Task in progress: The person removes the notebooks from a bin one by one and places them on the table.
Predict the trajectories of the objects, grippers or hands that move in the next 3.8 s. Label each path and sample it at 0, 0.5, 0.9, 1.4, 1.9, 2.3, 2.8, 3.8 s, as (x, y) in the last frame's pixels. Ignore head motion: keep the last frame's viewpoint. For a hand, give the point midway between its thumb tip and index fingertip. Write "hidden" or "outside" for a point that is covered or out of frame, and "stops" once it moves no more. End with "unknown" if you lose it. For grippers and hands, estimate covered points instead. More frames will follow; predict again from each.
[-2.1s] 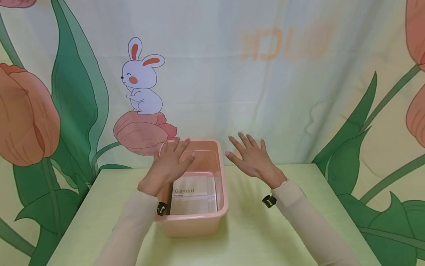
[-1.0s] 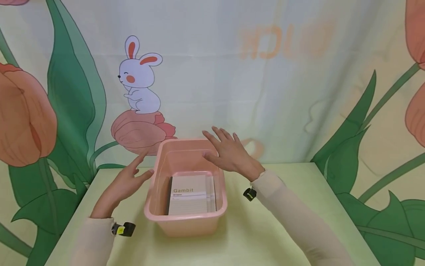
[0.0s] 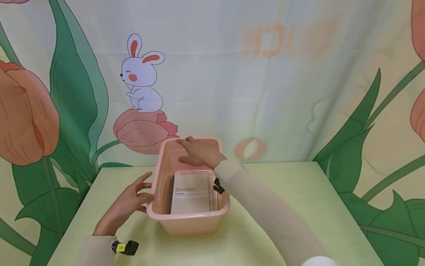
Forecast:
right hand: (178, 147) (183, 164) (179, 173) (180, 178) (176, 174) (174, 175) (169, 161) unknown

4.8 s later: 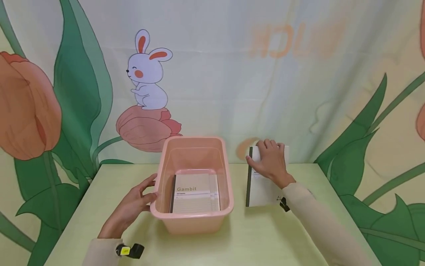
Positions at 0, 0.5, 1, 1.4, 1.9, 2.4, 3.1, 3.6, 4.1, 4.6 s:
white Gambit notebook: (267, 176) (261, 184) stops
right hand: (243, 150) (236, 158) (236, 155) (237, 149) (227, 143) (202, 139) (184, 163) (176, 169) (180, 173) (179, 172)

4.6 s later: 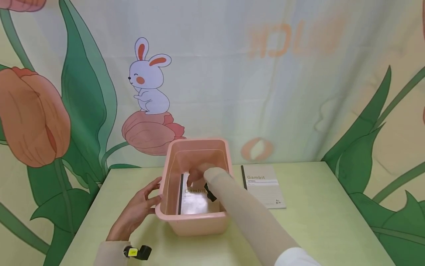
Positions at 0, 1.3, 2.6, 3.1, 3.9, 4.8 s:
white Gambit notebook: (198, 195) (201, 171) (293, 165) (313, 177) (303, 181) (298, 186)
right hand: (184, 174) (182, 146) (265, 141) (282, 153) (271, 155) (272, 145)

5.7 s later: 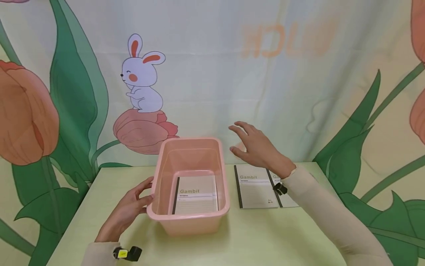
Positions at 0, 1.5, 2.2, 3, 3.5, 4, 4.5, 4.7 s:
white Gambit notebook: (195, 195) (195, 195) (190, 197) (191, 194) (192, 192) (195, 175) (190, 149) (197, 142)
right hand: (223, 138) (178, 168) (178, 177) unknown

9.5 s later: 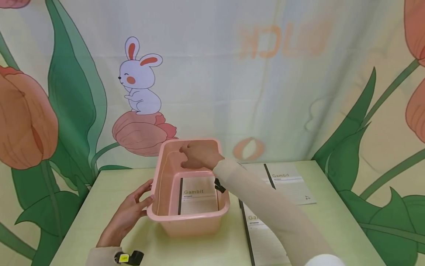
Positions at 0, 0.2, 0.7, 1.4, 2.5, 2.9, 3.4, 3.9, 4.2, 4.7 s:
white Gambit notebook: (199, 196) (199, 196) (199, 196) (193, 199) (191, 190) (190, 186) (187, 174) (201, 155) (240, 159) (298, 189)
right hand: (180, 155) (181, 164) (183, 174) (183, 182) unknown

